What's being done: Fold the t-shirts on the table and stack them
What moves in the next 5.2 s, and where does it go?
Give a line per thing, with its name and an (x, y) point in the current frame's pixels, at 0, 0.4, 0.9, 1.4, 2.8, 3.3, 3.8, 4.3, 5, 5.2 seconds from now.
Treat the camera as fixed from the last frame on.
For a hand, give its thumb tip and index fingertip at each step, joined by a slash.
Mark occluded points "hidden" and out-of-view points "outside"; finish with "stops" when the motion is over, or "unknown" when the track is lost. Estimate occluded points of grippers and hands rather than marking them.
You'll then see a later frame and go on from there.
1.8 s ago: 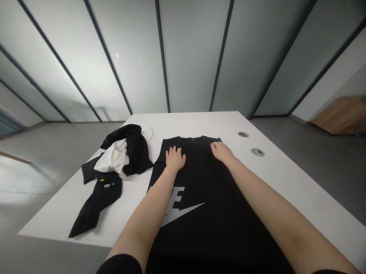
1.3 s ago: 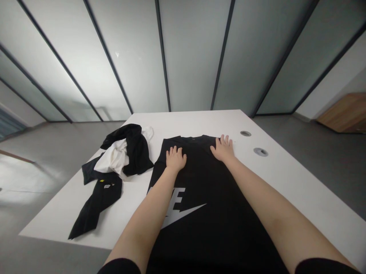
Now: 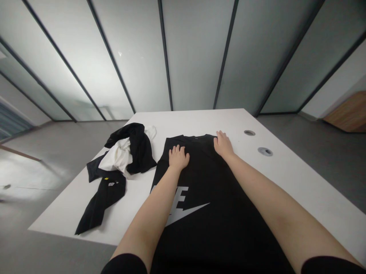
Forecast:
black Nike t-shirt: (201, 185) (202, 185) (202, 184) (202, 185) (202, 184) (203, 188) (204, 204) (203, 226) (202, 223) (201, 223)
left hand: (187, 154)/(184, 148) (187, 154)/(184, 148) (187, 154)/(184, 147) (187, 154)/(184, 148) (176, 142)/(175, 139) (182, 153)/(184, 149) (187, 166)/(186, 161) (186, 161)/(184, 158) (185, 171)/(178, 159) (186, 188)/(178, 171)
right hand: (213, 138)/(213, 134) (211, 143)/(217, 137) (208, 146)/(215, 139) (210, 148)/(215, 142) (242, 138)/(229, 136) (215, 145)/(210, 144) (207, 166)/(205, 160) (213, 159)/(215, 160) (212, 174)/(217, 161) (211, 190)/(217, 173)

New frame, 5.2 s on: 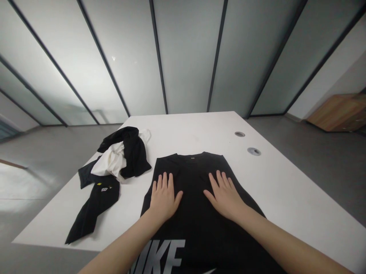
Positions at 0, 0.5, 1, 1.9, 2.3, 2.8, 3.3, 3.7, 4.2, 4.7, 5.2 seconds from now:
black Nike t-shirt: (195, 223) (196, 199) (195, 180) (195, 181) (196, 182) (196, 181) (196, 182) (193, 165) (194, 165) (194, 167) (194, 161)
left hand: (180, 190)/(172, 174) (182, 173)/(175, 161) (178, 157)/(173, 150) (170, 154)/(171, 152) (171, 155)/(172, 153) (182, 161)/(177, 158) (188, 167)/(181, 159) (185, 155)/(180, 148) (179, 155)/(180, 152) (187, 167)/(179, 162) (186, 164)/(179, 155)
right hand: (204, 190)/(209, 174) (201, 172)/(207, 161) (199, 156)/(201, 148) (232, 146)/(231, 145) (218, 147)/(217, 147) (193, 170)/(197, 164) (189, 172)/(195, 161) (189, 157)/(194, 150) (213, 149)/(212, 150) (201, 176)/(200, 165) (202, 172)/(201, 162)

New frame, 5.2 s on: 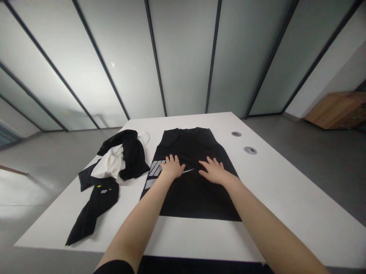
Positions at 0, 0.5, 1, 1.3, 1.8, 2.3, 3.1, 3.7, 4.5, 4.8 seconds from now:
black Nike t-shirt: (192, 161) (188, 155) (187, 151) (186, 151) (187, 150) (188, 150) (191, 161) (192, 161) (189, 174) (188, 174)
left hand: (184, 164)/(177, 156) (180, 159)/(173, 152) (176, 158)/(170, 151) (167, 156)/(161, 151) (168, 157)/(165, 152) (169, 158)/(163, 152) (170, 157)/(166, 160) (180, 161)/(176, 154) (203, 152)/(199, 153) (198, 153)/(197, 149)
right hand: (199, 171)/(198, 162) (194, 170)/(194, 161) (195, 167)/(194, 159) (198, 166)/(200, 158) (209, 160)/(210, 154) (213, 161)/(216, 154) (231, 161)/(231, 156) (231, 162)/(233, 162) (224, 164)/(228, 165) (223, 162)/(225, 162)

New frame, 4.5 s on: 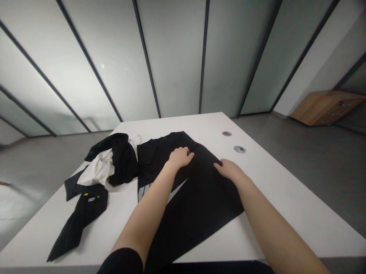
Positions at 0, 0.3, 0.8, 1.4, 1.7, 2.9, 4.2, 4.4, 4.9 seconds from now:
black Nike t-shirt: (180, 177) (180, 176) (177, 177) (173, 178) (173, 178) (172, 180) (172, 178) (168, 173) (167, 169)
left hand: (193, 154)/(189, 155) (189, 155)/(187, 150) (188, 148)/(188, 145) (179, 143)/(181, 144) (169, 142)/(175, 140) (173, 144)/(172, 141) (187, 153)/(182, 146) (187, 152)/(183, 145) (186, 150)/(183, 143)
right hand: (214, 164)/(218, 165) (213, 162)/(215, 162) (199, 166)/(196, 164) (193, 180)/(189, 177) (199, 196)/(191, 187) (196, 199)/(189, 200) (185, 196)/(182, 180) (183, 204)/(180, 183) (183, 194)/(179, 180)

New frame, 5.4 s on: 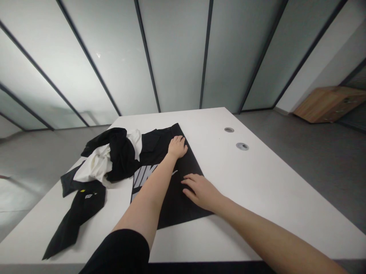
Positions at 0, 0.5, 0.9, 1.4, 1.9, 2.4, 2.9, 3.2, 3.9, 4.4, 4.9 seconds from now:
black Nike t-shirt: (167, 165) (167, 165) (168, 167) (175, 182) (177, 187) (178, 187) (175, 182) (175, 177) (174, 166) (173, 167) (176, 165)
left hand: (186, 145)/(184, 140) (189, 146)/(184, 144) (194, 151)/(188, 143) (210, 183)/(206, 176) (212, 192)/(208, 182) (214, 192)/(208, 175) (211, 180)/(206, 165) (205, 164)/(199, 154) (197, 149)/(191, 142) (173, 144)/(174, 139) (177, 140)/(180, 141)
right hand: (184, 191)/(181, 185) (188, 217)/(187, 209) (197, 174)/(200, 184) (208, 157)/(201, 160) (205, 157)/(207, 149) (205, 150)/(210, 143) (210, 147)/(207, 146) (205, 151)/(201, 151) (204, 153)/(200, 153) (190, 161)/(186, 154) (185, 166)/(187, 155)

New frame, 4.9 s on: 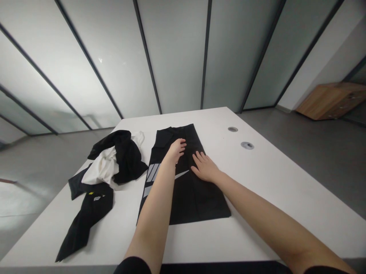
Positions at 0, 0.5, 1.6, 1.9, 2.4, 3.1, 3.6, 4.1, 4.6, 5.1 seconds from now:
black Nike t-shirt: (181, 166) (183, 164) (183, 163) (181, 162) (172, 146) (167, 141) (166, 141) (168, 141) (175, 151) (178, 160)
left hand: (182, 141)/(185, 141) (198, 159)/(196, 151) (226, 177)/(210, 162) (218, 183)/(208, 164) (196, 159)/(192, 147) (177, 148)/(177, 147) (180, 151)/(177, 145) (182, 151)/(180, 149) (199, 175)/(195, 172) (206, 192)/(199, 190)
right hand: (190, 167)/(191, 155) (201, 159)/(199, 151) (216, 146)/(212, 146) (215, 147)/(211, 147) (214, 148)/(210, 148) (215, 147)/(211, 147) (214, 148)/(210, 147) (214, 148)/(211, 148) (210, 150)/(206, 151) (193, 168)/(189, 167)

